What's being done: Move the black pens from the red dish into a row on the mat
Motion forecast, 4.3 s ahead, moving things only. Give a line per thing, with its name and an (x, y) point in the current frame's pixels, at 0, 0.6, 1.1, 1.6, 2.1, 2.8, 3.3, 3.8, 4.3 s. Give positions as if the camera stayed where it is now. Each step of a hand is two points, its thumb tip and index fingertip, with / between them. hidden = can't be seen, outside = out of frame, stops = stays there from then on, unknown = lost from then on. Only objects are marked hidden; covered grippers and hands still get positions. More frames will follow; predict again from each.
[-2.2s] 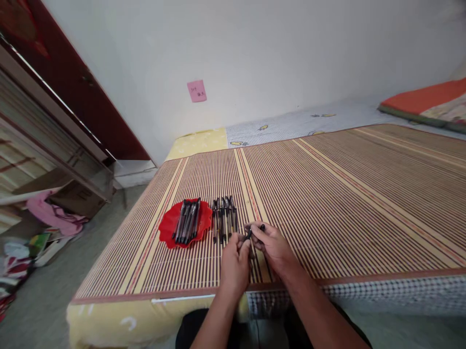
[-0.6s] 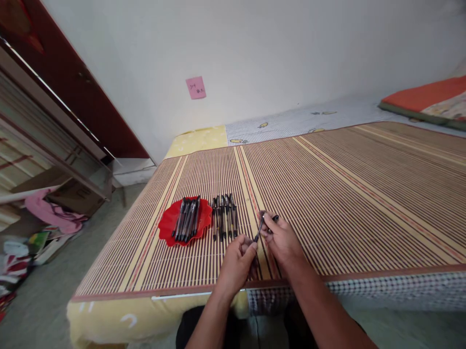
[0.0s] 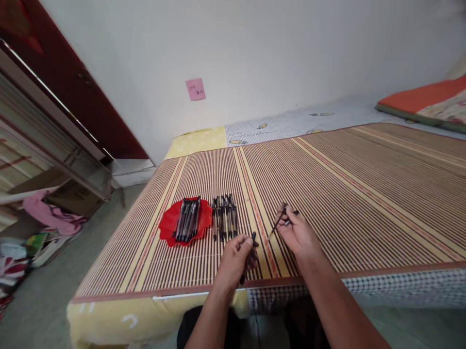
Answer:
black pen: (248, 257) (254, 245) (255, 245) (250, 221) (247, 225) (242, 219) stops
black pen cap: (293, 214) (262, 225) (262, 225) (254, 206) (246, 205) (246, 201) (247, 197) (247, 198) (244, 189)
left hand: (254, 238)/(255, 247) (251, 234)/(254, 241) (251, 235)/(252, 238) (234, 231)/(236, 233) (230, 229)/(231, 233) (233, 232)/(237, 229) (245, 235)/(247, 229) (251, 239)/(254, 229) (253, 241)/(254, 231)
right hand: (284, 204)/(288, 209) (249, 226)/(251, 232) (250, 225)/(252, 229) (242, 206)/(244, 209) (235, 210)/(237, 211) (240, 205)/(243, 208) (241, 201)/(243, 202) (242, 201)/(243, 206) (242, 192)/(240, 190)

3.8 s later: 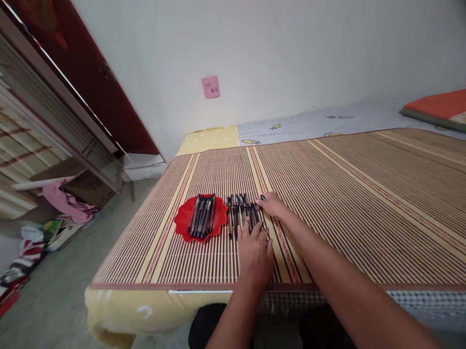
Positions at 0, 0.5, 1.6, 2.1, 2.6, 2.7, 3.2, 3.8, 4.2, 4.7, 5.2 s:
black pen cap: (263, 198) (259, 188) (260, 196) (259, 200) (259, 202) (259, 202) (261, 201) (252, 197) stops
left hand: (268, 240)/(271, 230) (270, 242)/(271, 232) (271, 241)/(272, 230) (270, 240)/(269, 232) (269, 239)/(267, 230) (269, 239)/(267, 230) (268, 238)/(268, 229) (238, 220)/(259, 216) (231, 221)/(261, 213) (260, 228)/(276, 229) (206, 220)/(204, 218)
right hand: (256, 200)/(257, 206) (256, 191)/(255, 189) (260, 200)/(257, 202) (259, 204)/(256, 207) (258, 205)/(254, 206) (258, 205)/(254, 206) (260, 203)/(255, 202) (300, 205)/(269, 205) (299, 205)/(271, 202) (300, 201)/(278, 211) (282, 199)/(271, 203)

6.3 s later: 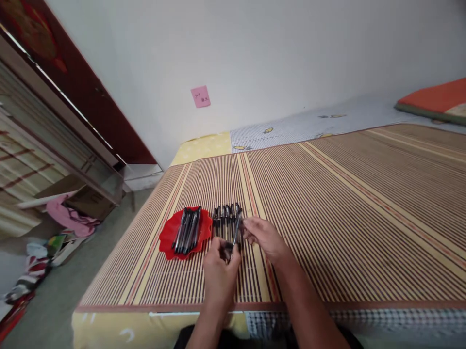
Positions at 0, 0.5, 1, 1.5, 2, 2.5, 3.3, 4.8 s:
black pen: (237, 234) (239, 240) (244, 248) (238, 248) (236, 244) (238, 246) (240, 259) (233, 255)
black pen cap: (240, 218) (242, 226) (259, 211) (256, 229) (256, 231) (256, 233) (258, 230) (270, 220)
left hand: (235, 245)/(230, 252) (245, 245)/(242, 253) (248, 247)/(246, 254) (241, 248)/(237, 249) (242, 245)/(239, 251) (244, 245)/(239, 252) (240, 244)/(245, 255) (246, 250)/(243, 256)
right hand: (243, 221)/(243, 226) (237, 235)/(245, 235) (255, 218)/(254, 216) (238, 230)/(244, 235) (240, 233)/(238, 235) (239, 236)/(236, 236) (242, 232)/(238, 233) (253, 219)/(252, 219)

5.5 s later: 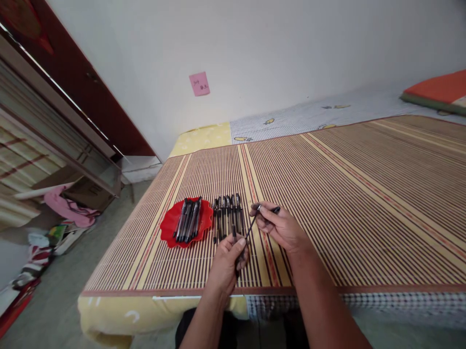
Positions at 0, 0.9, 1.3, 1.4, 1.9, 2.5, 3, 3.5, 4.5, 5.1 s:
black pen: (235, 248) (245, 244) (246, 230) (247, 227) (242, 227) (238, 224) stops
black pen cap: (275, 210) (262, 215) (254, 203) (252, 201) (254, 207) (258, 208) (248, 187) (249, 192) (245, 198) (249, 197)
left hand: (247, 238)/(244, 243) (238, 236)/(244, 231) (235, 236)/(241, 224) (242, 237)/(249, 226) (245, 239)/(251, 229) (251, 239)/(254, 227) (254, 240)/(253, 227) (256, 241)/(254, 226) (257, 242)/(255, 228) (245, 234)/(251, 233)
right hand: (258, 209)/(253, 208) (247, 217)/(252, 221) (249, 207)/(249, 211) (247, 207)/(247, 209) (246, 210)/(249, 213) (253, 210)/(252, 210) (243, 192)/(243, 191) (246, 194)/(246, 198) (246, 200)/(238, 199) (250, 199)/(243, 198)

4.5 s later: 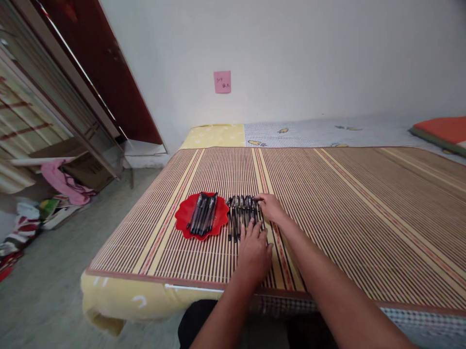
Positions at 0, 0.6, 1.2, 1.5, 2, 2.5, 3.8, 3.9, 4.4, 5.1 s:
black pen: hidden hidden hidden (199, 214) (199, 207) (220, 201) (260, 236) stops
black pen cap: hidden hidden hidden hidden hidden (222, 189) (292, 217) (282, 223) (278, 225) (279, 226)
left hand: (271, 244)/(269, 230) (264, 234)/(269, 234) (265, 241)/(269, 247) (244, 231)/(246, 230) (203, 214)/(199, 217) (220, 211)/(218, 213) (262, 237)/(260, 239) (260, 236)/(258, 237) (256, 239)/(258, 236) (264, 239)/(258, 238)
right hand: (260, 202)/(251, 200) (264, 201)/(257, 199) (268, 231)/(249, 230) (284, 221)/(266, 222) (294, 212)/(278, 218) (281, 211)/(270, 216) (291, 210)/(287, 215) (282, 211)/(278, 216) (266, 221)/(266, 227) (266, 221)/(261, 224)

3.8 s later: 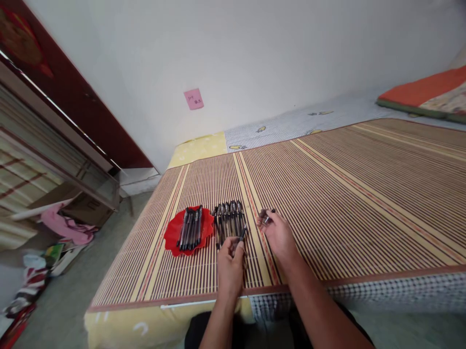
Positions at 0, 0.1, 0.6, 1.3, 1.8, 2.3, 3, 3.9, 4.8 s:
black pen: (239, 241) (238, 241) (239, 239) (240, 240) (239, 240) (243, 258) (250, 251) (253, 228) (246, 226)
black pen cap: (268, 215) (260, 223) (256, 226) (257, 227) (257, 227) (264, 221) (255, 230) (253, 205) (254, 206)
left hand: (243, 241)/(244, 243) (241, 241)/(241, 242) (239, 244)/(241, 240) (246, 242)/(242, 242) (246, 241)/(240, 248) (246, 244)/(246, 256) (243, 240)/(243, 249) (255, 246)/(258, 234) (259, 249)/(262, 235)
right hand: (265, 210)/(265, 214) (257, 212)/(257, 217) (243, 225)/(247, 230) (243, 226)/(242, 228) (243, 228)/(239, 229) (251, 219)/(251, 221) (240, 236)/(242, 237) (247, 210)/(250, 211) (250, 209)/(251, 210)

